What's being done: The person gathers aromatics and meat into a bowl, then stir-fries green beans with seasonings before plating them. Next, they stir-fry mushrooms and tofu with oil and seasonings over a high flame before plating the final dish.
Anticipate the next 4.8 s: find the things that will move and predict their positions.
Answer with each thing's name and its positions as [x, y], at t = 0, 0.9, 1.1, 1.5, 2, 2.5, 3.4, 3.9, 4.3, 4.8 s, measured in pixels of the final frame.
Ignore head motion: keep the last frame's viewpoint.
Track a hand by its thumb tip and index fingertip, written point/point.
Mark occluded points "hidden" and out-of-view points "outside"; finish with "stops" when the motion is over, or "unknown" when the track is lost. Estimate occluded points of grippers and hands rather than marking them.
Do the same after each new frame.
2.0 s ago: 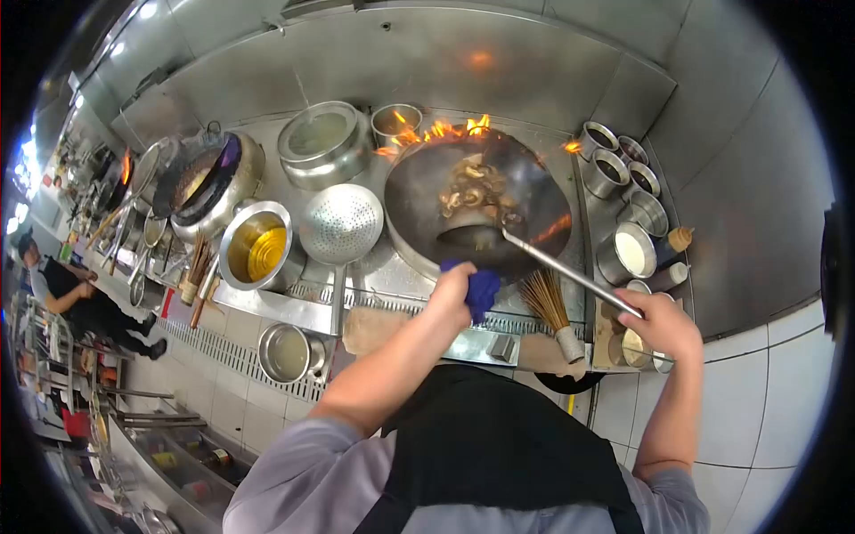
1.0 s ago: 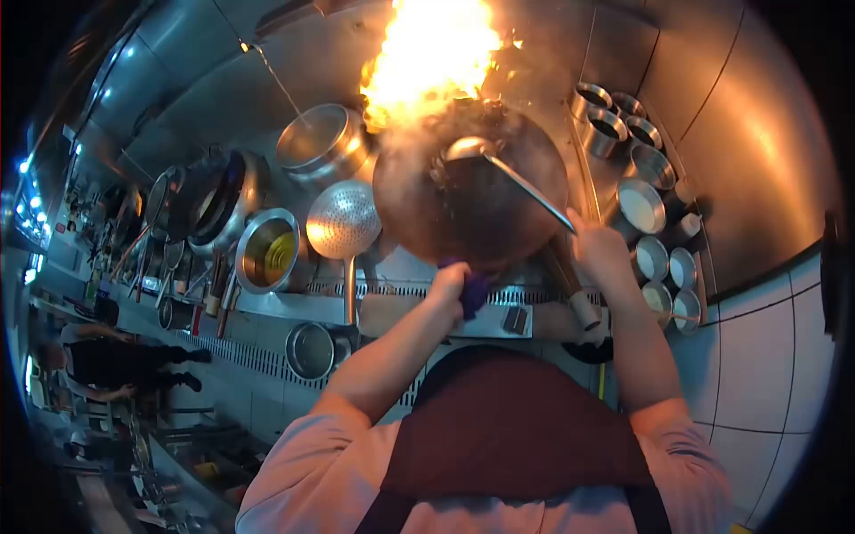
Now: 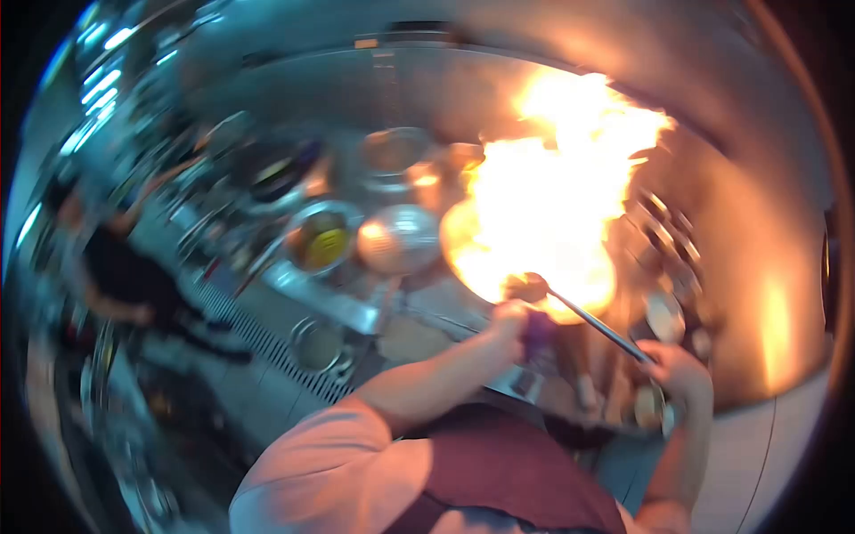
black wok: [529, 254] [542, 228] [547, 204] [531, 235] stops
long metal ladle: [583, 314] [620, 293] [626, 283] [561, 267] [574, 262] [546, 278] [572, 283] [605, 279] [581, 298] [605, 313]
blue cloth: [537, 332] [540, 335] [537, 299] [485, 347] [412, 357] [419, 362] [414, 368] [413, 372] [439, 401] [448, 413]
left hand: [538, 309]/[546, 314] [520, 283]/[527, 291] [520, 262]/[522, 270] [489, 317]/[502, 331] [412, 336]/[425, 345] [420, 339]/[435, 349] [406, 346]/[427, 359] [401, 343]/[423, 356] [423, 376]/[452, 388] [445, 393]/[460, 403]
right hand: [643, 368]/[636, 361] [601, 304]/[603, 287] [610, 307]/[610, 291] [577, 309]/[580, 300] [581, 343]/[587, 324] [540, 301]/[541, 302] [615, 342]/[614, 319] [608, 332]/[612, 331] [596, 363]/[603, 341] [620, 385]/[629, 359]

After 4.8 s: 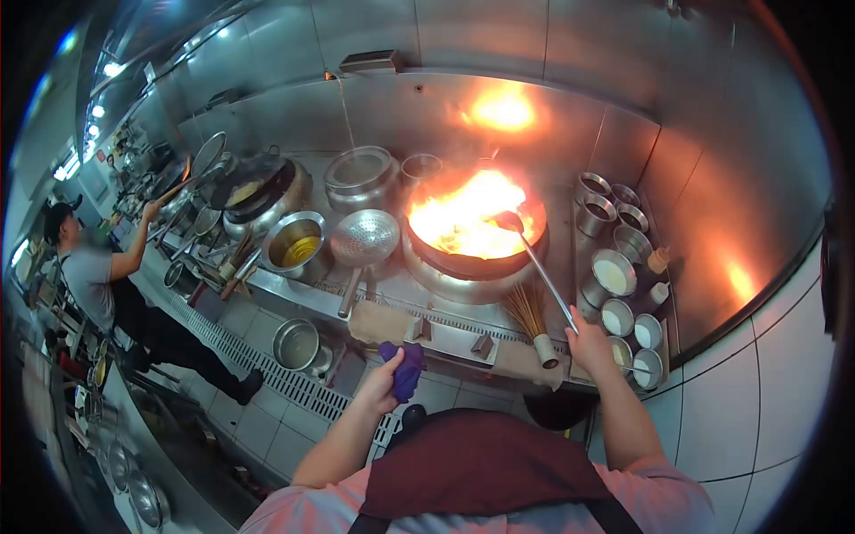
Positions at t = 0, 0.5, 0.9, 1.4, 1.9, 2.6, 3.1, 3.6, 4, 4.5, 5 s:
long metal ladle: [540, 267] [533, 249] [486, 234] [523, 272] [516, 237] [504, 249] [497, 237] [498, 249] [502, 238] [496, 236] [487, 237]
blue cloth: [405, 368] [432, 319] [468, 271] [466, 286] [456, 286] [455, 268] [446, 278] [453, 265] [452, 286] [434, 318] [431, 312]
mushroom pieces: hidden [465, 222] [451, 217] [464, 209] [465, 202] [456, 205] [456, 194] [454, 210] [464, 199] [462, 191] [459, 187]
left hand: [399, 347]/[415, 359] [413, 293]/[439, 307] [458, 248]/[476, 261] [464, 266]/[467, 267] [455, 272]/[458, 274] [454, 254]/[457, 256] [446, 263]/[448, 266] [451, 249]/[456, 254] [452, 272]/[454, 273] [439, 305]/[441, 305] [436, 296]/[441, 294]
right hand: [569, 331]/[574, 307] [558, 303]/[563, 286] [511, 281]/[515, 268] [582, 312]/[578, 294] [561, 288]/[562, 268] [554, 286]/[555, 267] [534, 289]/[539, 269] [543, 292]/[544, 273] [544, 293]/[546, 272] [529, 299]/[534, 276] [517, 297]/[524, 274]

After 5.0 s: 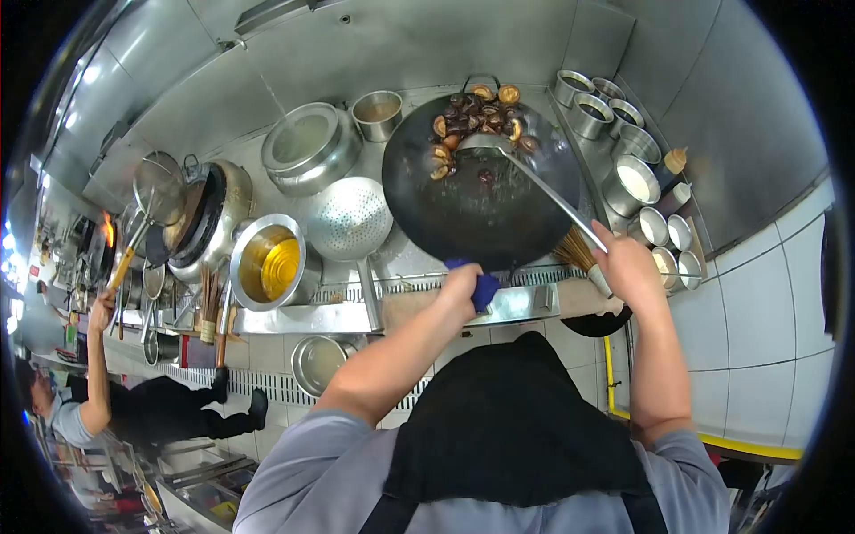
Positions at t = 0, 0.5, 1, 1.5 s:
blue cloth: [482, 287] [483, 259] [475, 275] [476, 283]
mushroom pieces: [476, 125] [475, 155] [470, 129] [482, 134]
left hand: [483, 267]/[484, 260] [478, 239]/[483, 239] [476, 258]/[475, 258] [478, 267]/[476, 265]
right hand: [602, 254]/[599, 225] [593, 256]/[591, 230] [592, 242]/[593, 231] [594, 258]/[598, 247]

